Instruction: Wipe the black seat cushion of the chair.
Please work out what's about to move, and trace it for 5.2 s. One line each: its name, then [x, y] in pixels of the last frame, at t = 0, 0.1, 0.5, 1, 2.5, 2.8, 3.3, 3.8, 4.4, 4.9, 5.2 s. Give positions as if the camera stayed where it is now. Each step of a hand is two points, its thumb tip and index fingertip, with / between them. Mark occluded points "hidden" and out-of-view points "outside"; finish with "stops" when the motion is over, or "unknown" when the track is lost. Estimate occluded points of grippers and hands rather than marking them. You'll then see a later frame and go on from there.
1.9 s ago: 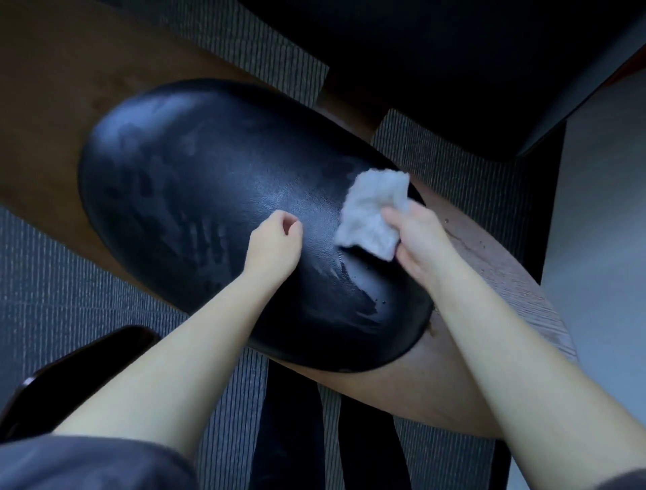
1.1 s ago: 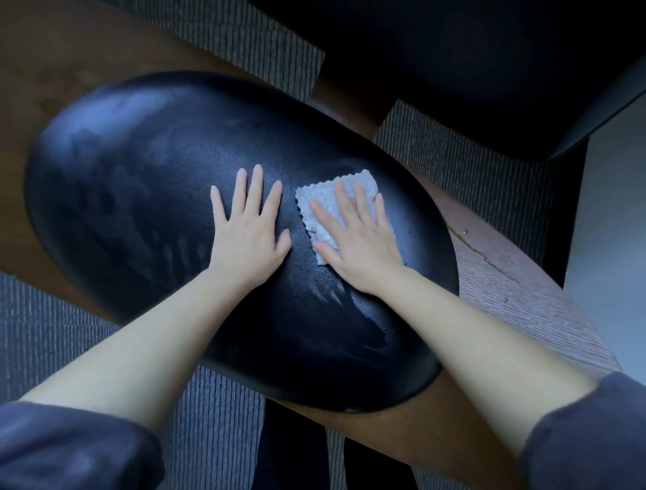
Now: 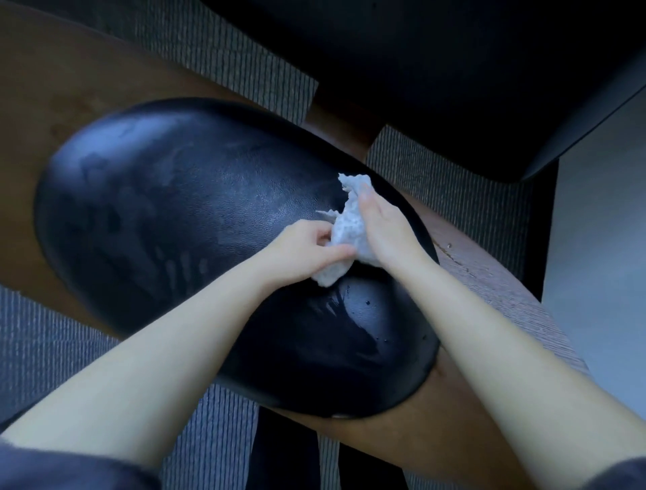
light gray patterned cloth: [349, 228] [356, 231] [332, 239] [350, 262] [344, 156] [371, 173] [358, 165] [391, 193] [384, 201] [350, 236] [359, 231]
left hand: [361, 247]/[344, 257] [357, 255]/[343, 260] [333, 272]/[338, 230] [328, 263]/[347, 207] [300, 219]/[283, 171] [300, 217]/[283, 171] [299, 217]/[282, 170] [299, 216]/[282, 169] [296, 213]/[282, 168] [274, 273]/[250, 232] [274, 273]/[250, 228]
right hand: [359, 189]/[350, 182] [366, 183]/[363, 176] [365, 235]/[351, 241] [365, 241]/[356, 229] [345, 169]/[325, 146] [377, 188]/[364, 166] [369, 180]/[356, 167] [392, 210]/[376, 189] [386, 220]/[363, 201] [350, 261]/[323, 221] [352, 249]/[329, 215]

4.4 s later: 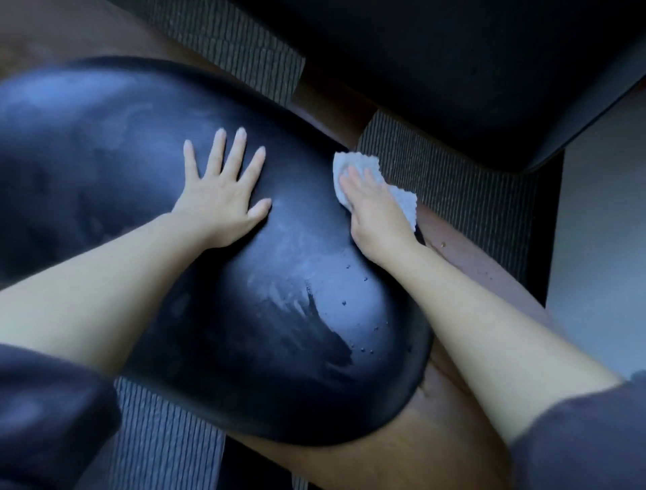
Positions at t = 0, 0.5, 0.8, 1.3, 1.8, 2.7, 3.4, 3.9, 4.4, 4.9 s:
light gray patterned cloth: [371, 190] [330, 225] [341, 221] [286, 280] [244, 331] [257, 391] [370, 309] [366, 163] [389, 183] [433, 301]
left hand: [270, 196]/[257, 144] [237, 263]/[214, 214] [237, 261]/[213, 208] [183, 284]/[159, 230] [173, 293]/[148, 241] [174, 299]/[145, 251] [242, 300]/[219, 248] [310, 238]/[296, 189] [309, 238]/[297, 190] [290, 254]/[288, 207]
right hand: [373, 212]/[348, 190] [328, 255]/[299, 206] [332, 242]/[308, 201] [282, 312]/[244, 261] [258, 368]/[208, 336] [263, 437]/[243, 428] [385, 341]/[341, 304] [369, 175]/[358, 151] [394, 200]/[383, 179] [415, 327]/[415, 281]

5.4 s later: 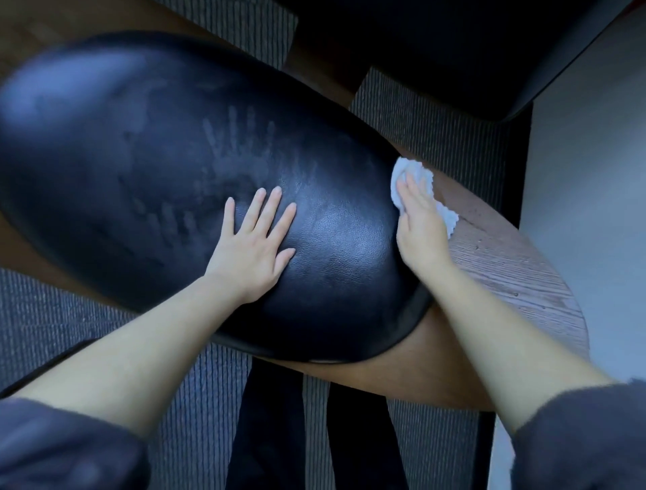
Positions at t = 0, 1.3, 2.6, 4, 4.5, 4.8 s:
light gray patterned cloth: [420, 197] [362, 319] [432, 266] [348, 274] [347, 301] [345, 294]
left hand: [293, 247]/[287, 205] [245, 269]/[220, 229] [297, 276]/[272, 233] [295, 270]/[282, 213] [334, 300]/[319, 263] [319, 265]/[311, 269]
right hand: [413, 215]/[403, 181] [377, 345]/[351, 355] [418, 285]/[414, 244] [347, 252]/[324, 252] [360, 221]/[318, 267] [363, 216]/[314, 267]

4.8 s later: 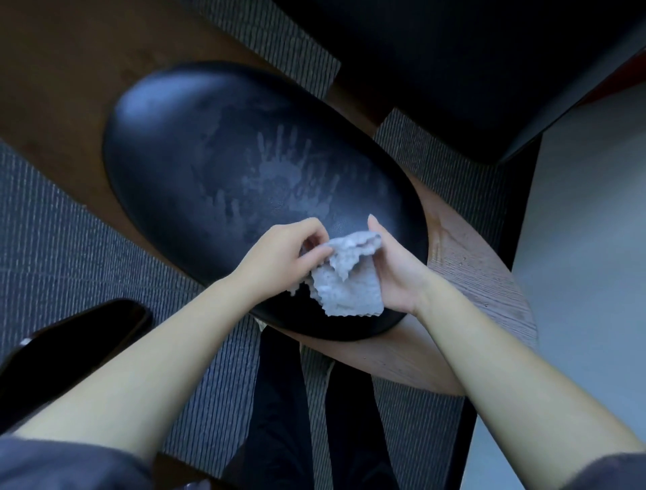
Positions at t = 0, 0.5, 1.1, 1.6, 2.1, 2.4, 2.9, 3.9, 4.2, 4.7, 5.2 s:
light gray patterned cloth: [345, 275] [320, 241] [332, 220] [333, 210] [311, 221] [308, 216] [306, 212] [332, 199] [342, 204] [350, 210] [353, 224]
left hand: [330, 249]/[323, 251] [311, 235]/[307, 238] [307, 208]/[308, 214] [295, 210]/[269, 197] [256, 236]/[270, 197] [247, 222]/[260, 186] [245, 206]/[252, 186] [312, 175]/[315, 184] [321, 199]/[347, 180] [316, 182]/[312, 159] [295, 234]/[281, 192]
right hand: [367, 219]/[325, 254] [343, 257]/[351, 237] [361, 214]/[345, 220] [377, 201]/[366, 201] [366, 235]/[366, 210] [352, 182]/[368, 172] [363, 194]/[352, 159] [361, 182]/[348, 190] [352, 189]/[346, 178] [362, 200]/[359, 188] [335, 249]/[330, 215]

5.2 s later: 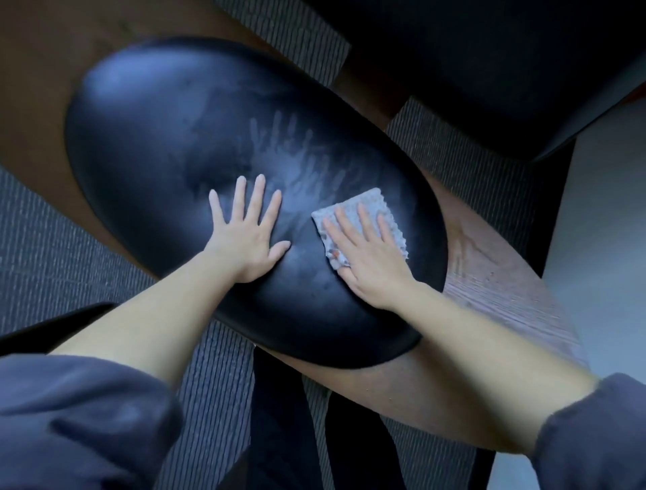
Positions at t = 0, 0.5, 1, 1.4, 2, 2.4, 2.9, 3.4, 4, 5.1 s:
light gray patterned cloth: [358, 227] [380, 214] [421, 235] [393, 267] [368, 166] [288, 84] [314, 120] [402, 214] [268, 103] [310, 198]
left hand: [290, 237]/[275, 188] [291, 235]/[274, 187] [292, 235]/[275, 188] [292, 236]/[275, 187] [251, 183]/[233, 140] [248, 182]/[234, 135] [248, 179]/[232, 133] [234, 180]/[214, 130] [213, 194]/[193, 145] [229, 221]/[184, 186]
right hand: [336, 257]/[331, 216] [365, 230]/[361, 197] [408, 252]/[413, 216] [376, 289]/[371, 249] [351, 177]/[360, 143] [270, 96]/[279, 58] [309, 141]/[298, 102] [394, 228]/[383, 197] [256, 114]/[268, 80] [320, 213]/[294, 200]

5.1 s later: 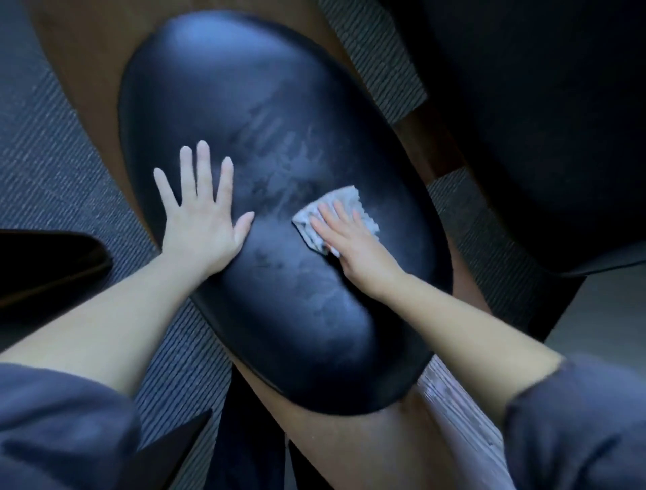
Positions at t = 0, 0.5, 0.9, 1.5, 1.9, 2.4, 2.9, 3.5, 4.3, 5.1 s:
light gray patterned cloth: [334, 220] [315, 182] [307, 196] [273, 129] [239, 181] [299, 230] [381, 264] [349, 377] [308, 381] [375, 384]
left hand: [247, 210]/[219, 159] [251, 212]/[220, 157] [249, 208]/[219, 157] [188, 196]/[161, 140] [173, 192]/[151, 140] [205, 211]/[166, 158] [237, 252]/[192, 203] [262, 278]/[227, 226] [247, 289]/[231, 234] [289, 322]/[274, 269]
right hand: [339, 239]/[318, 216] [321, 205]/[297, 180] [317, 217]/[290, 198] [268, 148]/[258, 124] [243, 209]/[221, 182] [295, 257]/[277, 238] [373, 286]/[364, 247] [352, 403]/[327, 383] [296, 412]/[282, 384] [365, 413]/[369, 356]

